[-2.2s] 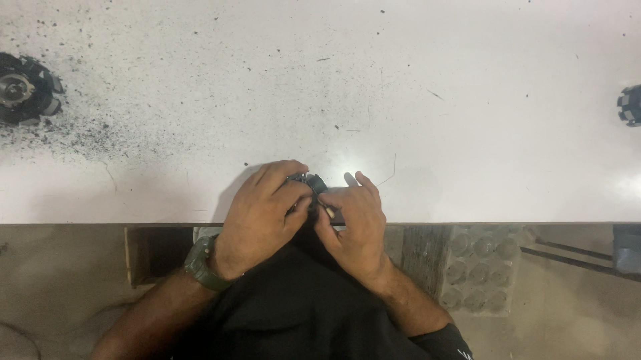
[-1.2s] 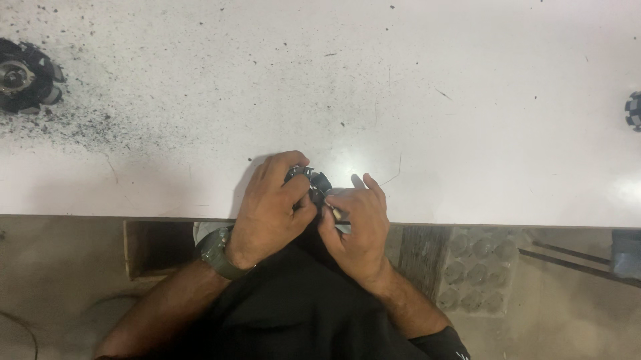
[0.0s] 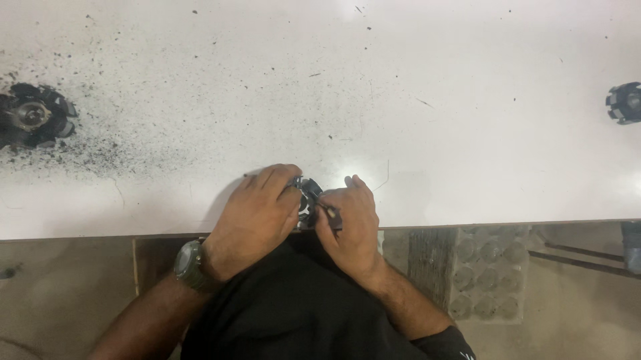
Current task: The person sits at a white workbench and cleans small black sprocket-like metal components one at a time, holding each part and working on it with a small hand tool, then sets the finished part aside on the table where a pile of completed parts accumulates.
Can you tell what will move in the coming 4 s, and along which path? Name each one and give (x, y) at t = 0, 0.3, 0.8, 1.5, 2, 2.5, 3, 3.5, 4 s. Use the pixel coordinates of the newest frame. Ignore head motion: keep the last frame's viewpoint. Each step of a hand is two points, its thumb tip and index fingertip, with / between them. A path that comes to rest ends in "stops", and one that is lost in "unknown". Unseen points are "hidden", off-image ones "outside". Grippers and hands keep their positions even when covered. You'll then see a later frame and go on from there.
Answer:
black sprocket-like metal part: (306, 203) (305, 202) (303, 202) (397, 165) (586, 103) stops
black sprocket-like metal part: (36, 115) (36, 115) (36, 115) (27, 111) (21, 108) (205, 156) (300, 201) stops
small blade tool with pale handle: (329, 211) (324, 220) (327, 219) (386, 187) (425, 166) (404, 180) (335, 214) (325, 222) (321, 222)
left hand: (293, 205)/(293, 192) (293, 196)/(291, 185) (288, 202)/(283, 197) (195, 187)/(189, 189) (85, 109)/outside (227, 179)/(199, 119) (300, 235)/(318, 195) (300, 211)/(297, 194) (298, 215)/(296, 205)
right hand: (321, 209)/(324, 200) (314, 214)/(318, 206) (315, 212)/(317, 204) (406, 176)/(412, 172) (425, 170)/(434, 165) (399, 186)/(407, 180) (328, 214)/(334, 204) (317, 218)/(321, 210) (314, 219)/(316, 209)

